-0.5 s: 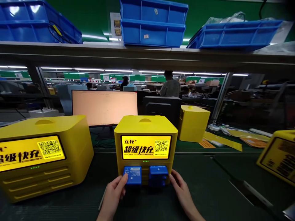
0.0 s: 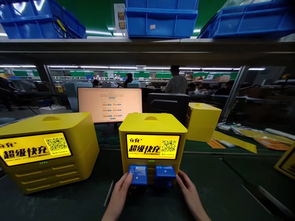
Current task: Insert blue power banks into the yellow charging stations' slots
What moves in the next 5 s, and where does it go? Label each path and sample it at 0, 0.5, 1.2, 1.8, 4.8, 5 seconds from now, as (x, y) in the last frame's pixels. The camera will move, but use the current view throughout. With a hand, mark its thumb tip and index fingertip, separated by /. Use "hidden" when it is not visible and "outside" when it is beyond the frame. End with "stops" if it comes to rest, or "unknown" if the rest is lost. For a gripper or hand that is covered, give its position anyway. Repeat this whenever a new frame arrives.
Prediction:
blue power bank: (138, 174) (138, 175) (138, 175) (138, 175) (137, 180) (137, 196)
left hand: (131, 173)/(135, 174) (130, 172)/(135, 178) (134, 183)/(136, 182) (134, 182)/(137, 182) (131, 169)/(137, 177) (127, 198)/(130, 208)

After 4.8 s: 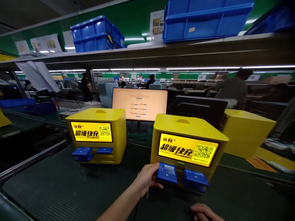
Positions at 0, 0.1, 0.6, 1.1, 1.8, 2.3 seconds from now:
blue power bank: (167, 173) (167, 186) (117, 174) (86, 166) hidden hidden
blue power bank: (196, 177) (196, 177) hidden hidden (102, 174) hidden
left hand: (162, 162)/(165, 171) (160, 185)/(160, 195) unknown

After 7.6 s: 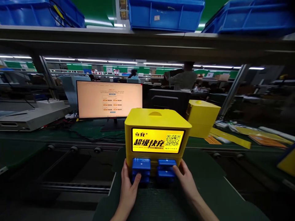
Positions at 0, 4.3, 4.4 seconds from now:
yellow charging station: hidden (26, 185) (24, 195)
left hand: (137, 171)/(125, 160) (13, 133)/(28, 127) (10, 138)/(31, 131)

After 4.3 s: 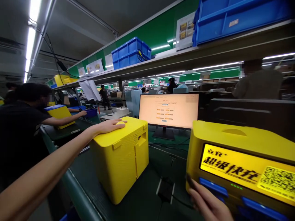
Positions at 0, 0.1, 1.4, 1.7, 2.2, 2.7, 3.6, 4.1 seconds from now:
yellow charging station: (244, 172) (244, 172) (244, 172) (244, 172) (244, 172) (218, 161) (214, 159) (214, 159)
yellow charging station: (122, 157) (123, 162) (134, 140) (134, 136) stops
black computer mouse: hidden hidden hidden hidden hidden hidden (280, 184) (288, 184)
left hand: (125, 124)/(126, 122) (127, 127)/(129, 124) (142, 114)/(129, 118) (147, 127)/(144, 123) (177, 188)/(173, 170) (186, 182)/(172, 163) unknown

